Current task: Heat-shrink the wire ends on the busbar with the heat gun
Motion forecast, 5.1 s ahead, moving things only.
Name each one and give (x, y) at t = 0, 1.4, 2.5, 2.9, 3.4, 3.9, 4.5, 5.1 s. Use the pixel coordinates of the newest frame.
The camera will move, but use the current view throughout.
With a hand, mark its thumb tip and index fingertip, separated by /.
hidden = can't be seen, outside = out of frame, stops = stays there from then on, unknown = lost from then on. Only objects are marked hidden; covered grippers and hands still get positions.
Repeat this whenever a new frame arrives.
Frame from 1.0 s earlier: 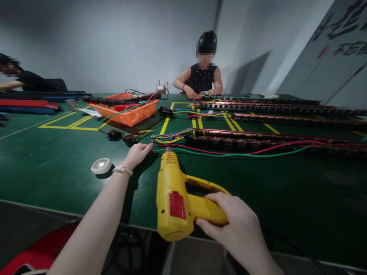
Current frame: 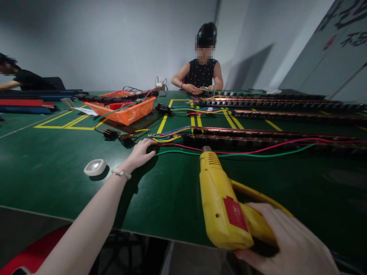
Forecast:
yellow heat gun: (226, 205) (158, 204) (212, 203) (202, 202) (166, 200) (138, 204) (185, 203) (227, 197)
left hand: (155, 151)/(157, 144) (155, 147)/(152, 155) (149, 140)/(146, 150) (148, 138)/(146, 149) (148, 139)/(146, 150) (148, 140)/(143, 150) (148, 140)/(142, 152) (153, 143)/(146, 153)
right hand: (236, 243)/(248, 208) (165, 245)/(182, 210) (223, 242)/(232, 211) (210, 244)/(224, 212) (168, 244)/(188, 211) (140, 252)/(164, 215) (206, 227)/(207, 207) (245, 221)/(246, 208)

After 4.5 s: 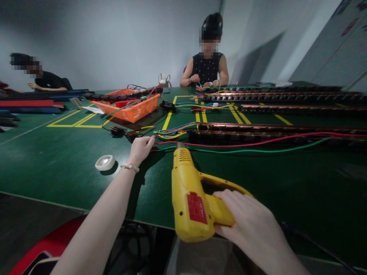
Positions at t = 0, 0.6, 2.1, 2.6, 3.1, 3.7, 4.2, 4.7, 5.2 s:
yellow heat gun: (192, 196) (234, 191) (190, 195) (210, 194) (229, 193) (162, 190) (160, 193) (220, 191) (227, 187)
right hand: (213, 220)/(214, 201) (253, 215)/(254, 202) (214, 209)/(213, 202) unknown

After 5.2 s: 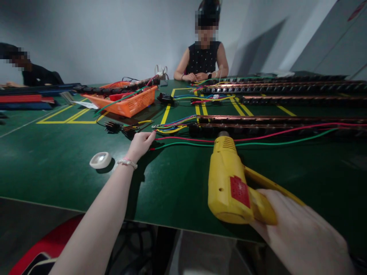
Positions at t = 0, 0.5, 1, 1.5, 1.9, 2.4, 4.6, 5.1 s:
yellow heat gun: (232, 182) (182, 185) (155, 190) (195, 189) (238, 188) (225, 182) (177, 195) (151, 191)
long red wire: (257, 138) (254, 138) (255, 138) (256, 137) (256, 139) (257, 138) (247, 140) (247, 140)
short yellow wire: (171, 131) (171, 131) (171, 131) (171, 131) (171, 131) (171, 131) (164, 135) (170, 134)
right hand: (256, 210)/(258, 201) (204, 208)/(206, 198) (177, 214)/(182, 198) (220, 206)/(220, 198) (266, 213)/(262, 200) (249, 208)/(251, 198) (199, 211)/(200, 194) (169, 209)/(174, 188)

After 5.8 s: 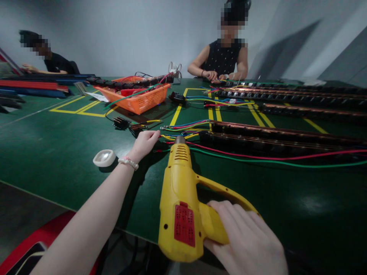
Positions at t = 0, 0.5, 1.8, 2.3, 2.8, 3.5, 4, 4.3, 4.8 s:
yellow heat gun: (183, 203) (212, 193) (177, 198) (177, 198) (160, 197) (162, 200) (205, 192) (201, 194) (158, 202)
short yellow wire: (174, 139) (179, 139) (177, 137) (178, 138) (179, 136) (180, 138) stops
right hand: (211, 226)/(210, 206) (240, 223)/(238, 208) unknown

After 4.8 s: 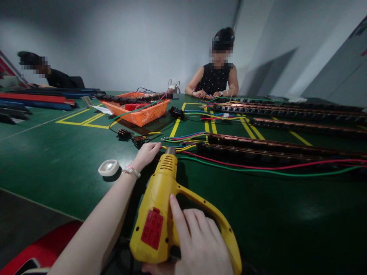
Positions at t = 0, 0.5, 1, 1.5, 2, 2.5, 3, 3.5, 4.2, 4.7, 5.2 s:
yellow heat gun: (159, 209) (144, 210) (170, 208) (200, 199) (171, 206) (142, 205) (158, 208) (187, 206) (188, 200) (153, 207) (148, 215)
left hand: (162, 143)/(157, 154) (161, 143)/(154, 153) (161, 143)/(156, 154) (162, 143)/(155, 154) (158, 137)/(158, 149) (157, 137)/(154, 152) (161, 144)/(152, 156) (161, 145)/(153, 159) (162, 146)/(153, 159) (162, 146)/(154, 159) (160, 143)/(154, 155)
right hand: outside/(174, 196) (151, 235)/(159, 196) (170, 252)/(183, 195) (197, 243)/(214, 191) (162, 255)/(183, 196) (132, 254)/(153, 194) (154, 262)/(169, 196) (186, 255)/(198, 195) (180, 244)/(201, 192) (136, 262)/(166, 194) outside/(164, 200)

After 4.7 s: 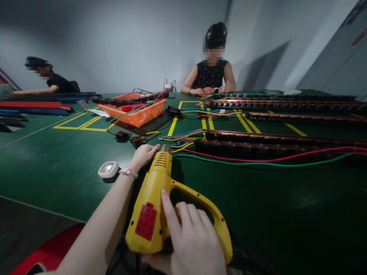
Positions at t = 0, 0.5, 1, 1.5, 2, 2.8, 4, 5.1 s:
yellow heat gun: (154, 205) (150, 212) (168, 205) (199, 195) (186, 199) (147, 205) (218, 202) (175, 204)
left hand: (160, 145)/(153, 158) (158, 142)/(152, 154) (158, 144)/(153, 155) (159, 143)/(153, 156) (157, 140)/(154, 155) (158, 144)/(152, 155) (167, 149)/(169, 150) (167, 156)/(171, 150)
right hand: (140, 258)/(165, 191) outside/(164, 197) (164, 264)/(182, 194) (195, 237)/(213, 199) (177, 245)/(203, 204) (137, 266)/(166, 212) (217, 243)/(235, 205) (168, 261)/(194, 204)

